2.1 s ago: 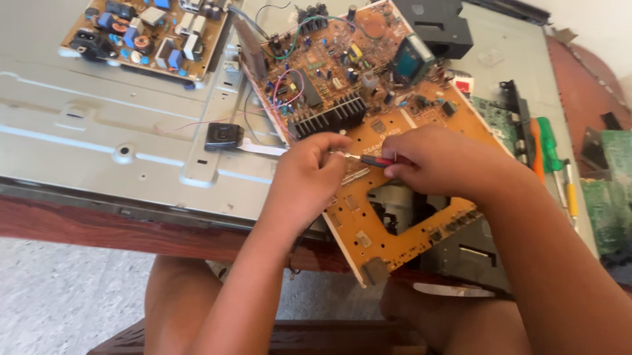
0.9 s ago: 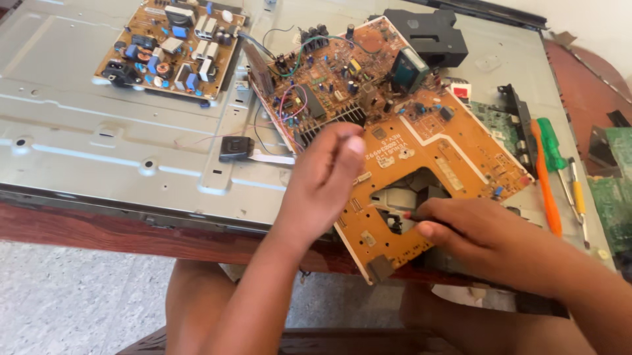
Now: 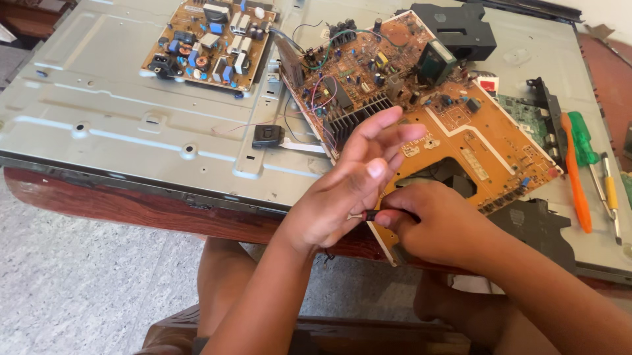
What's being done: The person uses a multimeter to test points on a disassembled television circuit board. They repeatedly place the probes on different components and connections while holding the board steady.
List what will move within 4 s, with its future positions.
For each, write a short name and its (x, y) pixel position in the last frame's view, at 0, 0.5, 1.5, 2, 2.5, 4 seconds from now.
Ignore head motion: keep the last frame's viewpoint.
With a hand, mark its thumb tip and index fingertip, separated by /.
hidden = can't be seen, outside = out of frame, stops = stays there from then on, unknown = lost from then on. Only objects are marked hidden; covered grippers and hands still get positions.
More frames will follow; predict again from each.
red and black double-ended metal pry tool: (373, 215) (363, 209) (530, 104) (423, 148) (394, 125) (402, 150)
left hand: (376, 163)/(397, 107) (348, 147)/(365, 84) (261, 165)/(270, 134) (265, 166)/(265, 111) (288, 156)/(297, 116) (329, 179)/(340, 155)
right hand: (378, 221)/(385, 220) (371, 215)/(381, 213) (541, 135)/(505, 125) (404, 155)/(400, 144) (376, 135)/(370, 139) (377, 153)/(377, 152)

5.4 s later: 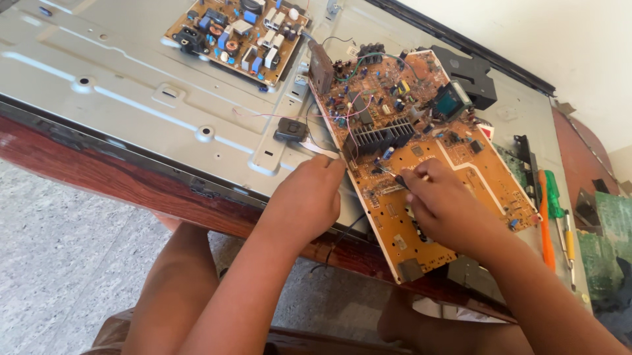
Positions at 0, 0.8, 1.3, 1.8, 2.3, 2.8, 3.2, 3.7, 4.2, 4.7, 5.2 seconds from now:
red and black double-ended metal pry tool: (401, 179) (416, 192) (425, 175) (420, 168) (411, 171) (392, 163) (396, 154) (418, 173) (405, 168) (404, 170) (399, 171)
left hand: (331, 190)/(335, 176) (320, 185)/(326, 157) (321, 184)/(326, 163) (323, 183)/(328, 162) (325, 183)/(329, 166) (333, 180)/(328, 176) (348, 183)/(344, 191) (354, 185)/(351, 186) (357, 187)/(353, 189) (356, 187)/(361, 179) (351, 188)/(355, 185)
right hand: (409, 198)/(400, 174) (409, 203)/(414, 181) (427, 182)/(422, 168) (413, 173)/(424, 170) (412, 174)/(431, 173) (427, 188)/(422, 169) (403, 161)/(410, 179) (431, 183)/(428, 175) (430, 188)/(422, 176) (420, 186)/(420, 182) (408, 173)/(405, 175)

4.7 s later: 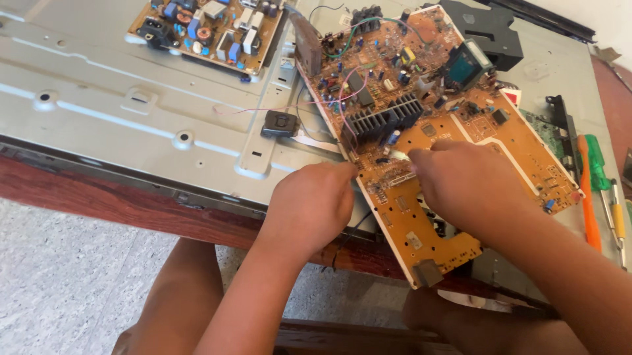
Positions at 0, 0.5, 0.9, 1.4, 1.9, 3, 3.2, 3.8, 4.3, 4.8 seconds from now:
red and black double-ended metal pry tool: (404, 156) (398, 157) (407, 154) (419, 150) (410, 138) (406, 134) (410, 132) (402, 147) (443, 92) (462, 159)
large orange circuit board: (423, 134) (423, 134) (423, 134) (418, 129) (415, 118) (413, 119) (409, 118) (417, 123) (420, 127) (430, 117)
left hand: (346, 184)/(351, 173) (341, 185)/(346, 180) (346, 191)/(342, 192) (367, 185)/(359, 186) (374, 190)/(366, 208) (377, 197)/(368, 220) (376, 197)/(368, 222) (377, 200)/(367, 219) (377, 199)/(367, 223) (358, 129)/(373, 117)
right hand: (424, 173)/(424, 167) (408, 159)/(405, 161) (414, 168)/(416, 166) (406, 157)/(415, 157) (394, 139)/(404, 138) (395, 139)/(409, 142) (398, 139)/(405, 143) (399, 141)/(401, 149) (456, 97)/(453, 115) (429, 177)/(467, 160)

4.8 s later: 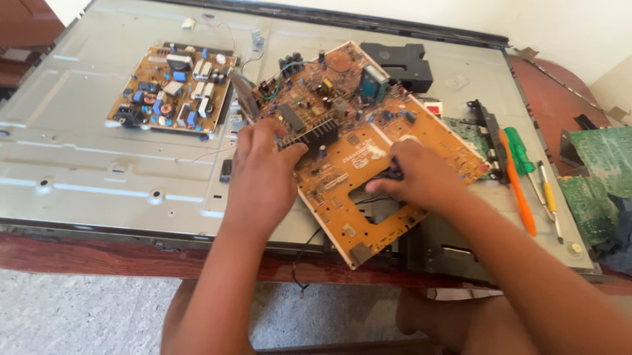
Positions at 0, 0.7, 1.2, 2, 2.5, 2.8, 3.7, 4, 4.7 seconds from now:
red and black double-ended metal pry tool: (391, 170) (385, 169) (385, 171) hidden hidden (316, 148) (328, 163) (336, 158) (331, 157)
left hand: (292, 164)/(303, 153) (297, 166)/(313, 160) (314, 168)/(307, 162) (282, 182)/(273, 181) (316, 205)/(302, 216) (317, 204)/(310, 220) (317, 208)/(315, 218) (316, 208)/(315, 216) (320, 207)/(320, 218)
right hand: (367, 190)/(398, 169) (379, 199)/(394, 167) (392, 176)/(386, 163) (355, 176)/(346, 168) (350, 158)/(341, 154) (340, 165)/(332, 156) (326, 165)/(329, 162) (329, 162)/(332, 160) (326, 154)/(337, 156)

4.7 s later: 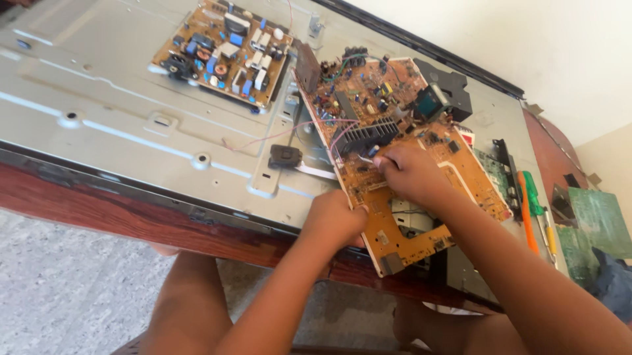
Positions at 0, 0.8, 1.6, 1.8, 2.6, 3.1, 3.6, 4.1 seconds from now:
red and black double-ended metal pry tool: (380, 161) (372, 167) (380, 169) (381, 156) (379, 161) (378, 164) (389, 155) (465, 164)
left hand: (367, 207)/(361, 217) (368, 208)/(359, 220) (374, 209)/(361, 223) (373, 210)/(364, 219) (378, 213)/(364, 228) (376, 208)/(367, 224) (378, 207)/(368, 220) (362, 174)/(343, 178)
right hand: (378, 156)/(384, 161) (386, 171)/(381, 172) (380, 172)/(378, 170) (388, 160)/(382, 169) (398, 179)/(394, 165) (384, 163)/(386, 176) (394, 162)/(396, 175) (460, 179)/(452, 186)

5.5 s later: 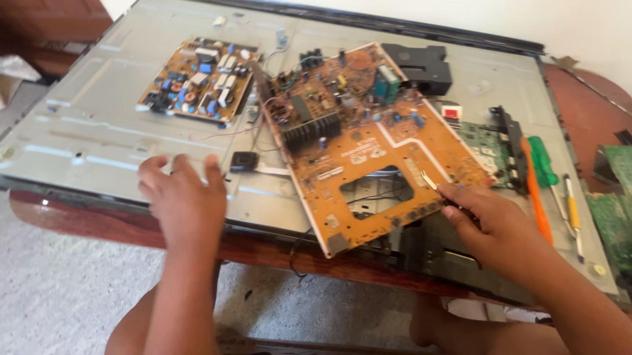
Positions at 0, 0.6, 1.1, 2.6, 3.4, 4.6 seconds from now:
red and black double-ended metal pry tool: (449, 201) (338, 159) (333, 92) (308, 100) (299, 148) (317, 87)
small dark blue capacitor: (226, 177) (181, 186) stops
left hand: (216, 160)/(194, 160) (315, 225)/(294, 217) (316, 223)/(300, 219) (317, 225)/(299, 219) (316, 223)/(301, 219) (313, 227)/(298, 212)
right hand: (448, 210)/(441, 188) (334, 165)/(329, 159) (344, 66)/(331, 90) (297, 91)/(312, 122) (294, 93)/(313, 123) (327, 58)/(311, 80)

